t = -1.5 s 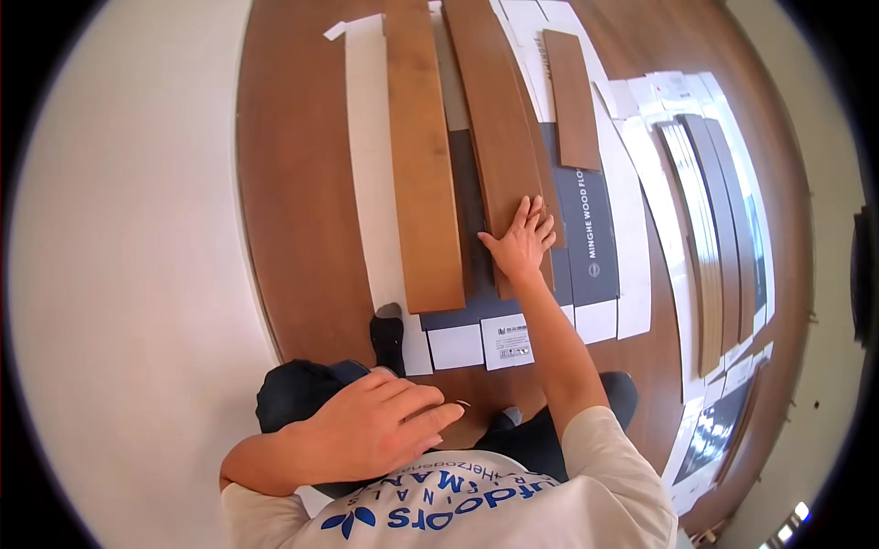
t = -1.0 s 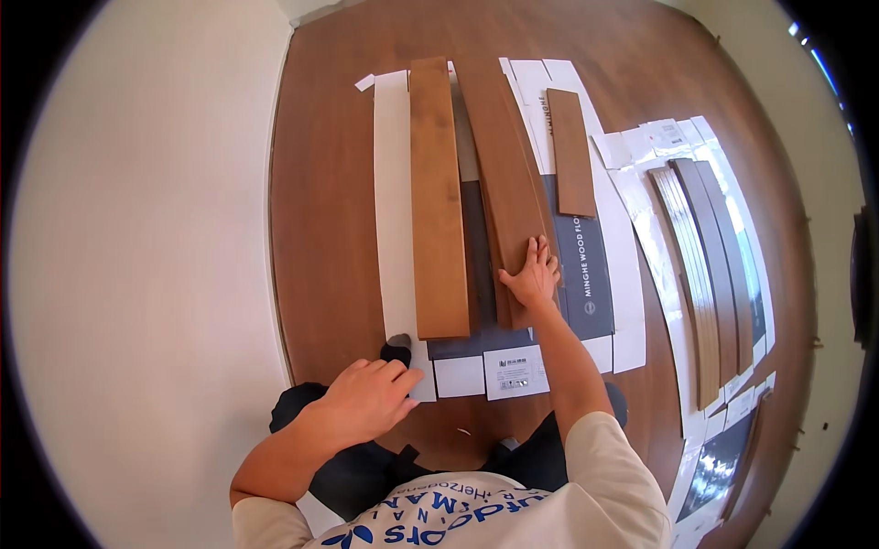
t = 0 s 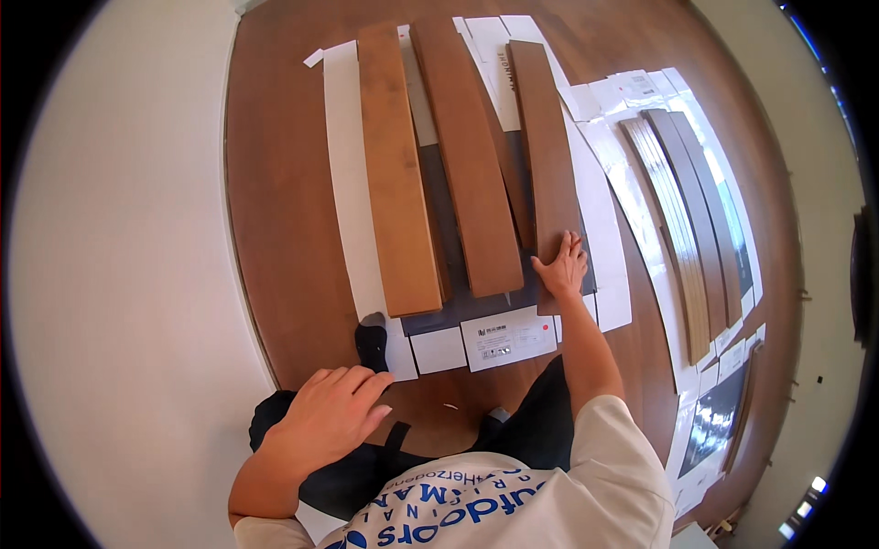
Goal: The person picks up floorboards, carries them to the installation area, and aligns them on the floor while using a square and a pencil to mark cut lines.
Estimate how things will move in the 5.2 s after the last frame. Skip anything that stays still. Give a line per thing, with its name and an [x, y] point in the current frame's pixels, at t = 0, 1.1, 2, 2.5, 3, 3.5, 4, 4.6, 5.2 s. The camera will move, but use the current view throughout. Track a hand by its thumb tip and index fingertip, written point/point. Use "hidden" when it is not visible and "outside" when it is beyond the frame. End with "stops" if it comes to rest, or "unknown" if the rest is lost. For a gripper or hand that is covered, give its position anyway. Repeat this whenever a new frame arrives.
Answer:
dark brown floorboard: [552, 165] [533, 164] stops
light brown floorboard with dark marks: [396, 165] [397, 161] [335, 186] [339, 180] [330, 157] [330, 157] hidden hidden hidden
light brown floorboard: hidden hidden [400, 158] [400, 158] [380, 168] [336, 188] [341, 174] [335, 166] hidden
light brown floorboard: hidden hidden hidden hidden [323, 162] [323, 162] [323, 162] [343, 161] [338, 183]
red pencil: [577, 250] [450, 272] [445, 273] [436, 270] [399, 285] [465, 307] [444, 286] [410, 299] [454, 289]
left hand: [382, 412]/[386, 382] [379, 197]/[386, 208] [338, 215]/[339, 223] [343, 210]/[339, 219] [369, 189]/[375, 192] [335, 203]/[332, 206] [342, 203]/[330, 209] [373, 192]/[373, 202] [341, 203]/[331, 212]
right hand: [536, 260]/[569, 232] [415, 294]/[433, 257] [394, 294]/[432, 254] [396, 294]/[427, 252] [364, 300]/[390, 263] [424, 317]/[445, 289] [401, 306]/[432, 268] [373, 313]/[393, 278] [409, 305]/[441, 269]

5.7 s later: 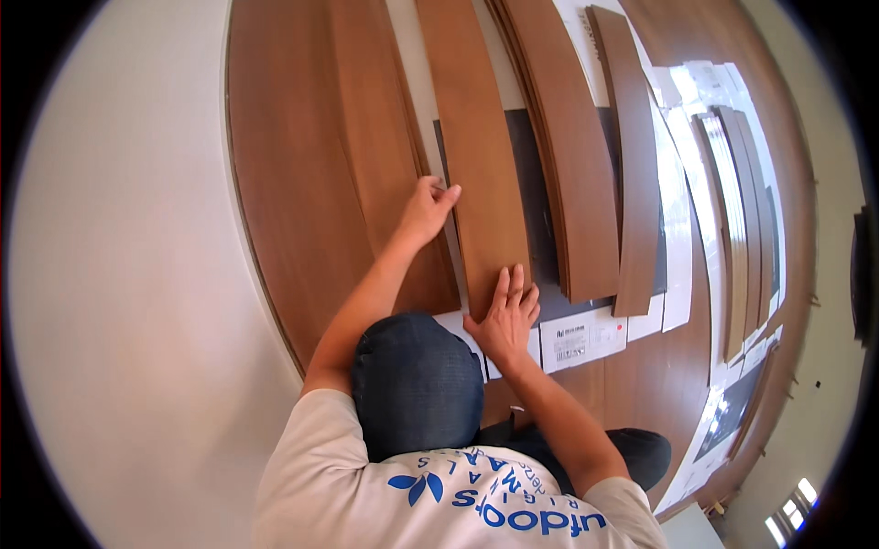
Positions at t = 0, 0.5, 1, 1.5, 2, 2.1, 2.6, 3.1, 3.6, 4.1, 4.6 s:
light brown floorboard: [478, 144] [409, 145] [390, 136] [389, 135] hidden hidden hidden hidden hidden hidden hidden
light brown floorboard: hidden [482, 129] [482, 129] [460, 128] [385, 147] [389, 150] [387, 160] [391, 138] [391, 138] [391, 138] hidden
light brown floorboard: hidden hidden hidden hidden [491, 157] [491, 157] [491, 157] [491, 157] [441, 155] [354, 159] [374, 129]
red pencil: [522, 294] [540, 301] [527, 278] [513, 293] [540, 281] [558, 283] [549, 303] [532, 282] [501, 353] [521, 322] [530, 267]
left hand: [455, 188]/[435, 181] [403, 177]/[391, 179] [391, 186]/[365, 196] [465, 177]/[454, 172] [387, 182]/[376, 177] [390, 177]/[379, 177] [385, 184]/[353, 189] [458, 182]/[424, 148] [418, 178]/[403, 171] [339, 179]/[329, 170] [371, 164]/[360, 159]
right hand: [469, 316]/[508, 268] [488, 310]/[528, 278] [475, 300]/[516, 255] [451, 313]/[498, 268] [488, 296]/[528, 262] [504, 289]/[545, 261] [495, 313]/[540, 284] [484, 306]/[528, 262] [461, 361]/[481, 323] [481, 338]/[510, 306] [481, 288]/[518, 246]

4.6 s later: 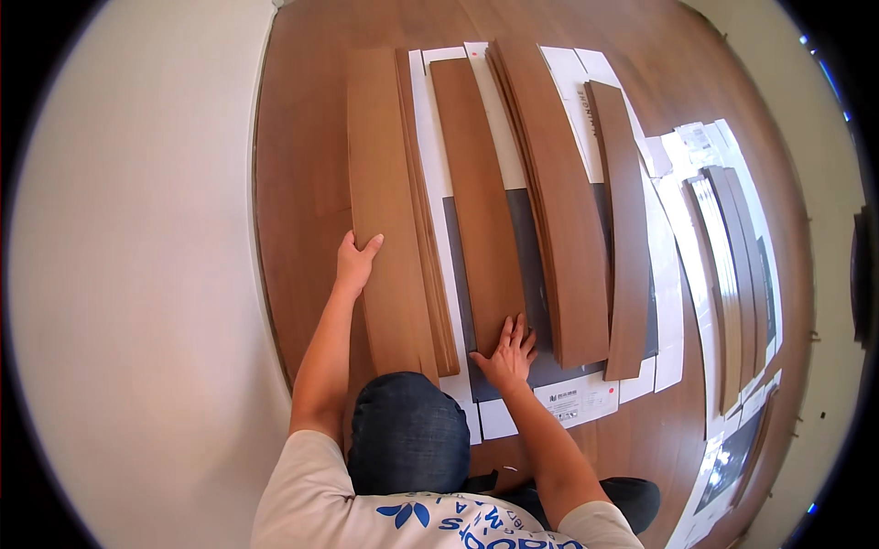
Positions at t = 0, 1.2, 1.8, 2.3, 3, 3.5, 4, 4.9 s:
brown floorboard: [481, 199] [393, 211] [401, 235] [390, 222] [396, 218] [433, 244] [455, 293] outside
stack of brown floorboards: hidden [399, 213] [408, 239] [399, 227] [404, 219] [441, 246] [462, 293] [594, 527]
red pencil: [523, 336] [483, 336] [505, 333] [476, 328] [496, 325] [533, 364] [547, 422] outside
left hand: [381, 236]/[370, 230] [387, 232]/[377, 219] [368, 298]/[388, 304] [365, 317]/[395, 323] [407, 326]/[418, 323] [445, 350]/[451, 347] [418, 237]/[440, 242] [482, 408]/[522, 396]
right hand: [477, 356]/[513, 316] [431, 357]/[458, 326] [488, 350]/[489, 338] [447, 332]/[451, 327] [459, 327]/[460, 327] [520, 362]/[504, 370] [547, 422]/[526, 427] outside

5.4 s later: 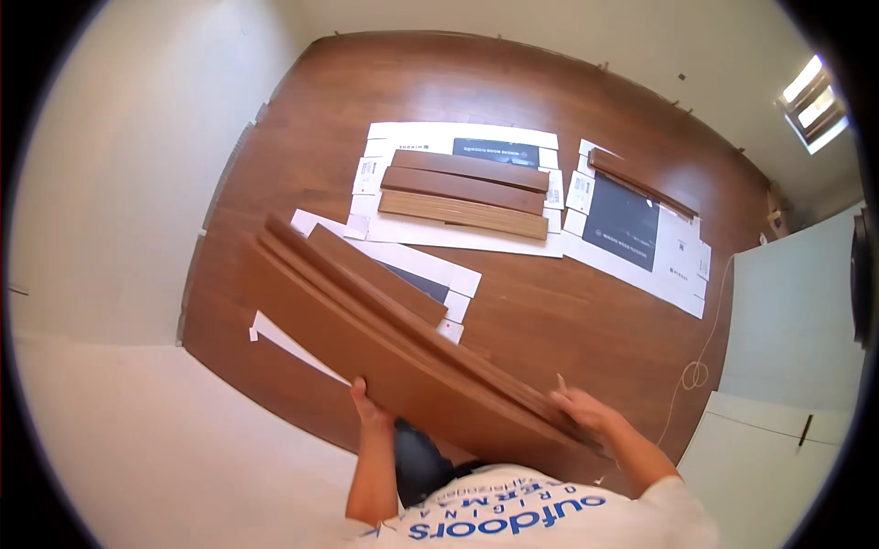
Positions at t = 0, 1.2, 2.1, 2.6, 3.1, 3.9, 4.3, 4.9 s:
brown floorboard: [405, 391] [656, 225] [731, 150] [754, 147] [769, 137] [793, 162] [807, 184] [823, 225]
stack of brown floorboards: [412, 377] [661, 220] [733, 150] [755, 148] [770, 140] [794, 165] [808, 186] [823, 228]
red pencil: [560, 383] [724, 276] [768, 218] [787, 194] [793, 192] [805, 204] [811, 216] [823, 247]
left hand: [358, 379]/[374, 352] [623, 175]/[633, 185] [717, 118]/[724, 124] [737, 121]/[741, 131] [763, 119]/[766, 128] [791, 147]/[791, 156] [808, 175]/[808, 183] [825, 223]/[825, 231]
right hand: [551, 396]/[551, 408] [714, 273]/[707, 290] [762, 209]/[756, 220] [782, 186]/[779, 198] [788, 178]/[784, 188] [802, 190]/[797, 196] [810, 204]/[805, 208] [824, 240]/[819, 243]

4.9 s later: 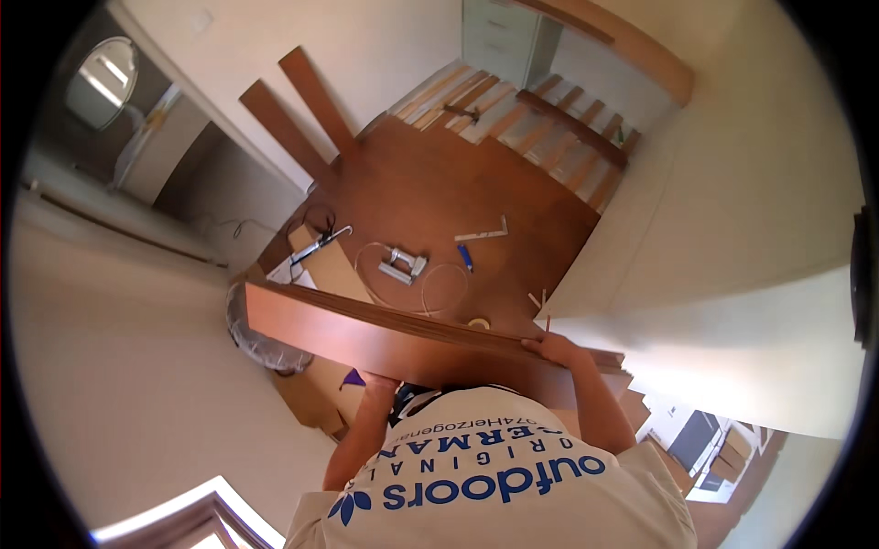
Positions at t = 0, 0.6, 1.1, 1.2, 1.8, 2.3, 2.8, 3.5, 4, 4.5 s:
brown floorboard: [419, 354] [409, 180] [437, 116] [444, 105] [487, 81] [490, 90] [481, 117] [464, 175] [452, 199] [448, 209]
stack of brown floorboards: [422, 346] [412, 181] [442, 119] [449, 108] [492, 87] [491, 99] [480, 123] [463, 179] [452, 202] [447, 210]
red pencil: [547, 324] [534, 232] [538, 180] [533, 178] [504, 168] [428, 135] [403, 136] [402, 206] [388, 218] [384, 216]
left hand: [355, 341]/[377, 321] [372, 141]/[399, 140] [418, 89]/[439, 95] [429, 80]/[447, 88] [506, 55]/[514, 75] [522, 81]/[519, 94] [521, 114]/[514, 126] [491, 173]/[484, 184] [476, 190]/[469, 201] [476, 194]/[466, 208]
right hand: [524, 338]/[533, 338] [505, 231]/[514, 249] [512, 171]/[515, 192] [511, 163]/[513, 184] [489, 143]/[481, 162] [437, 114]/[423, 123] [417, 123]/[404, 124] [411, 194]/[404, 196] [394, 208]/[390, 209] [392, 208]/[389, 209]

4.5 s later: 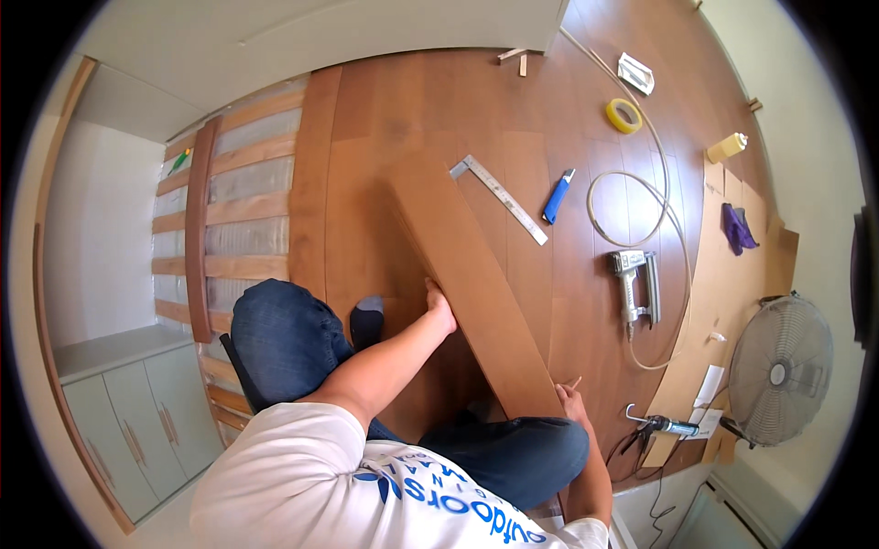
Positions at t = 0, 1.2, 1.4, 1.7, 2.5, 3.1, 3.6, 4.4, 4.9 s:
brown floorboard: [483, 302] [491, 283] [492, 282] [490, 289] [492, 318] [492, 318] [492, 318] [485, 273] [329, 257]
stack of brown floorboards: [483, 302] [488, 285] [493, 282] [491, 289] [487, 311] stops
red pencil: [575, 383] [591, 365] [597, 365] [615, 348] [534, 325] hidden hidden [533, 295] [292, 264]
left hand: [426, 274]/[459, 275] [441, 264]/[455, 275] [472, 267]/[472, 273] [464, 272]/[467, 278] [182, 383]/[185, 366] [188, 358]/[191, 349] [196, 354]/[199, 346] [224, 361]/[218, 341] [278, 271]/[268, 261]
right hand: [557, 384]/[552, 388] [569, 368]/[566, 372] [572, 368]/[572, 372] [586, 357]/[591, 349] [486, 345]/[518, 306] [481, 341]/[511, 309] [488, 337]/[519, 307] [495, 345]/[517, 286] [327, 292]/[277, 257]

